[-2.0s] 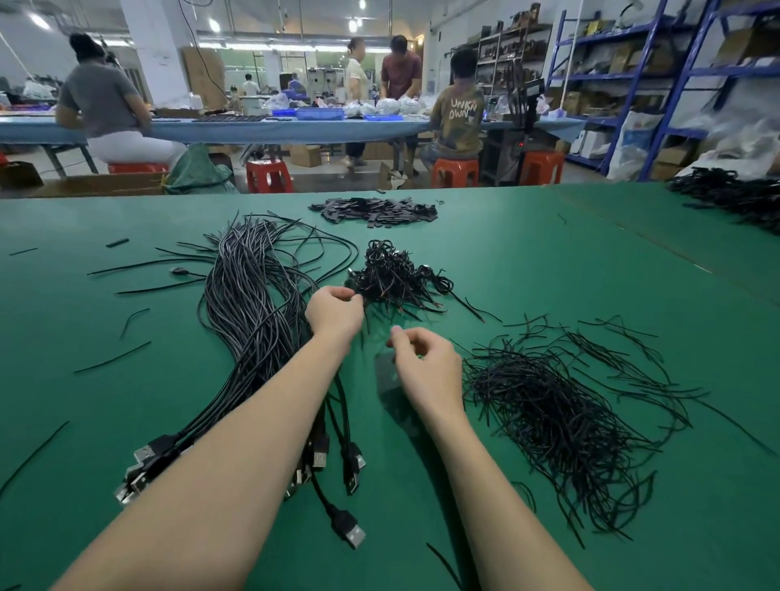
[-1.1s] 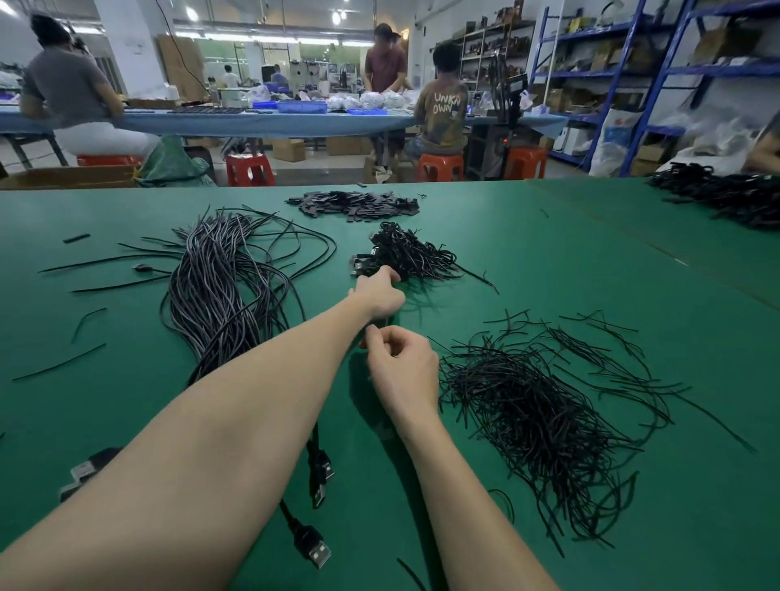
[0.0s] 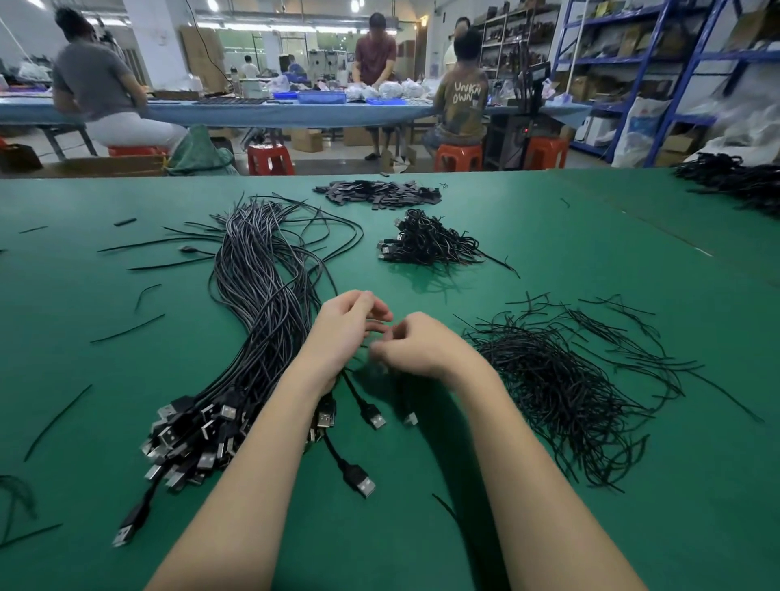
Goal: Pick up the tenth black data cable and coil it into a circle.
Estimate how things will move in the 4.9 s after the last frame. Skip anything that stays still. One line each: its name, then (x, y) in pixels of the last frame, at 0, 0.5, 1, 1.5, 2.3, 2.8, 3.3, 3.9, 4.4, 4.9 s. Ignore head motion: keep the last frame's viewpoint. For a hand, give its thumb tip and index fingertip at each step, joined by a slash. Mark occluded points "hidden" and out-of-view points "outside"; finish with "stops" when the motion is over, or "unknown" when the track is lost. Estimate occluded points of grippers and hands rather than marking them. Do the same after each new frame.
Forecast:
black USB data cable: (392, 369) (402, 291) (374, 357) (409, 335) (378, 338) (345, 298) (376, 328) (359, 302) (358, 315) (389, 320)
left hand: (368, 297)/(385, 313) (399, 299)/(408, 319) (347, 273)/(349, 304) (400, 288)/(390, 322) (382, 286)/(382, 315) (348, 264)/(390, 263) (393, 294)/(422, 330) (356, 270)/(396, 273) (369, 278)/(397, 291) (397, 289)/(428, 300)
right hand: (371, 356)/(382, 365) (443, 261)/(412, 277) (374, 341)/(382, 354) (435, 304)/(442, 304) (406, 322)/(411, 325) (366, 312)/(354, 338) (423, 297)/(419, 305) (397, 347)/(386, 354) (396, 388)/(383, 394) (412, 379)/(394, 389)

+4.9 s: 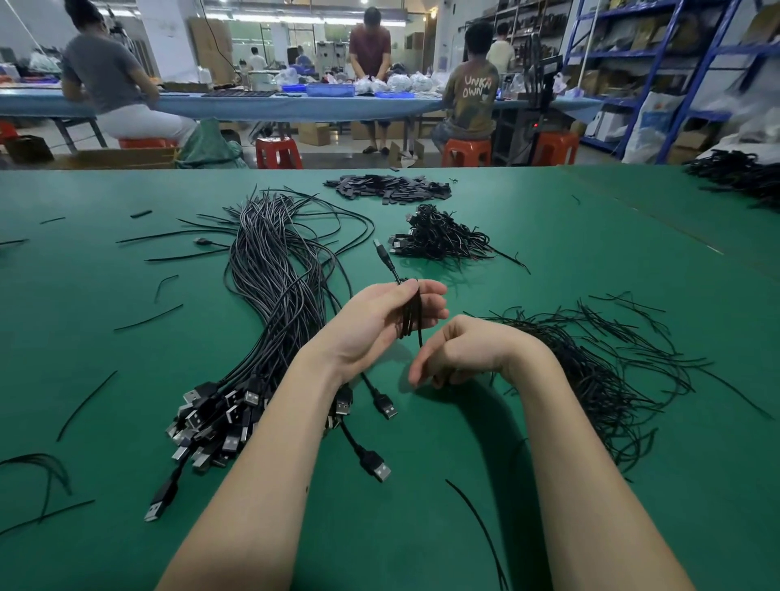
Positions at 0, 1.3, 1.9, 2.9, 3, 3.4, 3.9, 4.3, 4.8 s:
black USB data cable: (409, 311) (415, 282) (410, 308) (412, 314) (414, 316) (405, 310) (443, 337) (439, 338) (403, 308)
black twist tie: hidden hidden (469, 318) (402, 311) (404, 312) (402, 311) (445, 324) (440, 318) (412, 298)
left hand: (412, 283)/(442, 294) (409, 295)/(426, 303) (398, 316)/(400, 310) (401, 321)/(404, 318) (401, 323)/(405, 320) (392, 308)/(399, 314) (441, 330)/(446, 335) (444, 337)/(443, 332) (415, 306)/(413, 300)
right hand: (424, 371)/(407, 379) (400, 277)/(407, 272) (463, 323)/(473, 329) (417, 312)/(403, 309) (420, 315)/(405, 313) (423, 322)/(426, 315) (457, 328)/(466, 302) (443, 319)/(462, 301) (417, 296)/(420, 299)

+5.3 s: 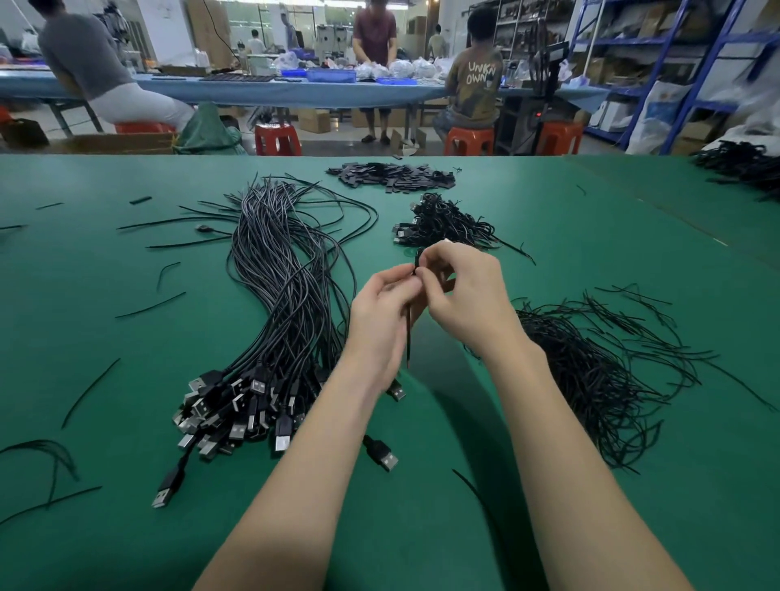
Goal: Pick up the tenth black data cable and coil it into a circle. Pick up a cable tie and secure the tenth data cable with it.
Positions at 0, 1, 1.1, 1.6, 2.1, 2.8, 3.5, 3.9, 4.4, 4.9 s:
black USB data cable: (413, 290) (393, 274) (392, 277) (391, 286) (414, 290) (402, 283) (392, 280) stops
black twist tie: (417, 267) (405, 269) (404, 271) (403, 277) (423, 285) (411, 279) (402, 272) (405, 279) stops
left hand: (414, 285)/(414, 272) (401, 267)/(390, 264) (402, 268)/(391, 269) (407, 276)/(401, 281) (418, 290)/(400, 284) (412, 275)/(398, 278) (399, 273)/(395, 275) (398, 279)/(389, 280) (397, 283)/(390, 287) (397, 278)/(387, 277)
right hand: (424, 271)/(422, 271) (415, 277)/(410, 251) (407, 284)/(407, 250) (405, 279)/(404, 271) (418, 286)/(421, 297) (415, 278)/(417, 277) (405, 282)/(406, 272) (414, 287)/(411, 273) (409, 291)/(405, 286) (410, 282)/(408, 302)

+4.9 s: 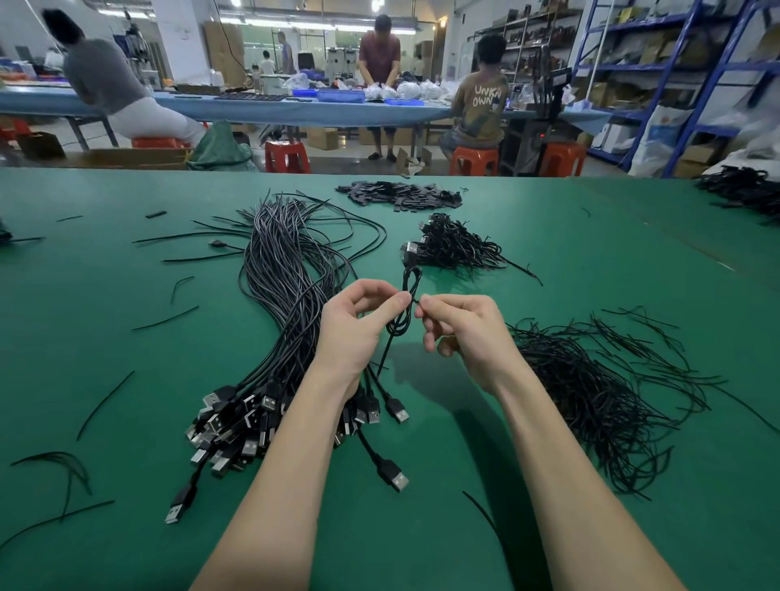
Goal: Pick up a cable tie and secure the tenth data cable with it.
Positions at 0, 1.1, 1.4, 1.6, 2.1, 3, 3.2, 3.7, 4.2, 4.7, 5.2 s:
black USB data cable: (403, 305) (444, 268) stops
black USB data cable: (379, 386) (379, 386) (379, 386) (379, 386) (397, 372) (403, 343) (417, 357) (430, 313) (422, 342) (400, 317) (431, 347)
left hand: (408, 298)/(398, 296) (383, 300)/(383, 301) (368, 292)/(374, 296) (368, 293)/(376, 297) (382, 289)/(405, 316) (360, 271)/(368, 290) (381, 272)/(374, 296) (406, 300)/(431, 331) (424, 304)/(442, 344) (379, 275)/(424, 283) (425, 312)/(448, 344)
right hand: (420, 302)/(418, 321) (444, 292)/(446, 277) (422, 295)/(420, 289) (402, 355)/(400, 357) (405, 377)/(410, 381) (411, 331)/(405, 369) (417, 362)/(424, 381) (435, 308)/(434, 305) (443, 338)/(445, 338) (397, 351)/(398, 382) (460, 304)/(448, 298)

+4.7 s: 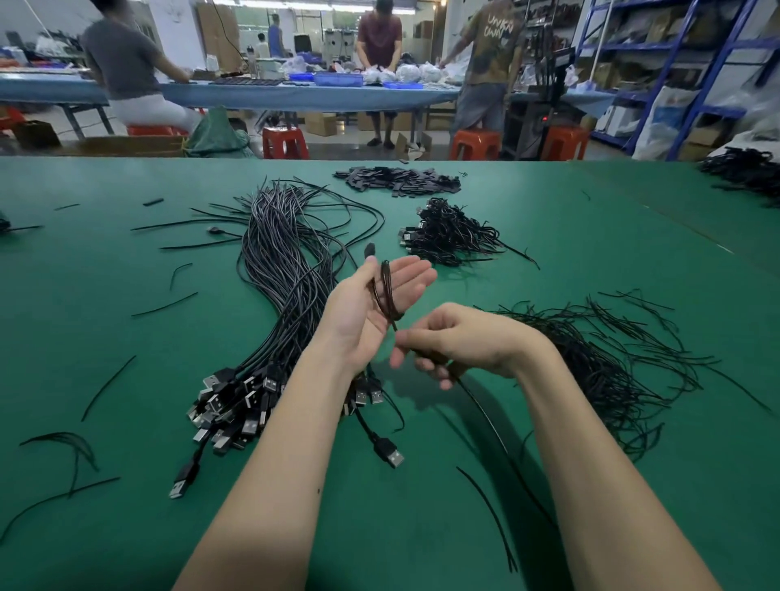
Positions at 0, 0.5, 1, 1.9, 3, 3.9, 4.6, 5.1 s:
black USB data cable: (388, 295) (417, 326) (395, 299) (415, 277) (435, 295) (428, 296) (424, 289) (420, 294)
black twist tie: hidden hidden hidden hidden hidden (481, 303) (421, 283) (408, 287)
left hand: (374, 259)/(419, 266) (420, 296)/(444, 327) (383, 262)/(408, 276) (410, 270)/(415, 293) (422, 292)/(421, 302) (413, 292)/(413, 299) (411, 285)/(412, 296) (406, 286)/(412, 298)
right hand: (392, 334)/(393, 364) (455, 287)/(443, 282) (418, 336)/(401, 346) (421, 280)/(417, 280) (461, 277)/(457, 291) (485, 297)/(484, 309) (424, 288)/(427, 288) (427, 294)/(428, 294)

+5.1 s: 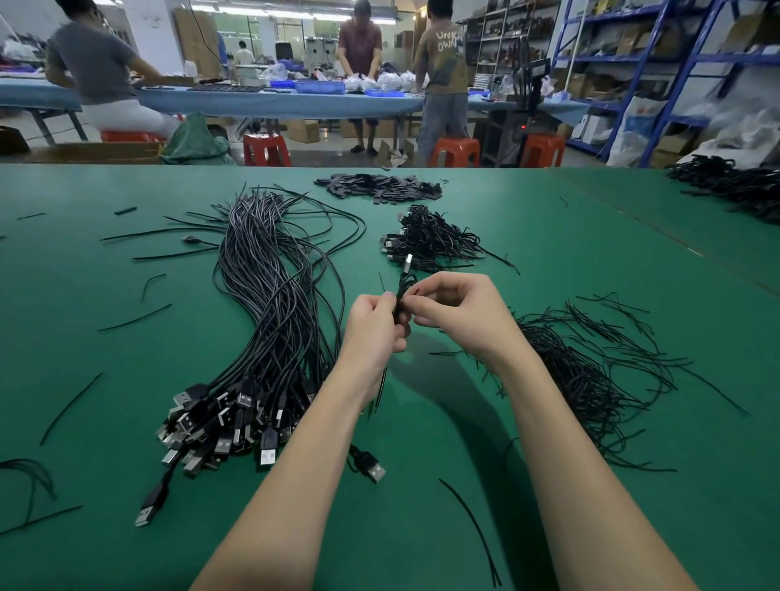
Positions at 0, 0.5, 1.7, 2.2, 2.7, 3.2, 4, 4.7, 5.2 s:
black USB data cable: (402, 302) (421, 311) (412, 312) (396, 298) (383, 297) (391, 293) (385, 300) (381, 303) (384, 308)
black twist tie: (390, 295) (426, 304) (424, 297) (410, 281) (395, 288) (401, 290) (391, 292) (385, 298) (395, 304)
left hand: (388, 294)/(394, 306) (417, 299)/(410, 308) (420, 311)/(420, 303) (402, 286)/(390, 279) (389, 280)/(377, 279) (397, 286)/(385, 277) (389, 291)/(382, 289) (383, 294)/(378, 295) (389, 297)/(387, 301)
right hand: (409, 302)/(409, 303) (431, 313)/(433, 310) (424, 299)/(424, 306) (408, 291)/(413, 295) (409, 309)/(398, 288) (402, 291)/(414, 304) (395, 291)/(404, 314) (389, 296)/(407, 328) (408, 308)/(398, 300)

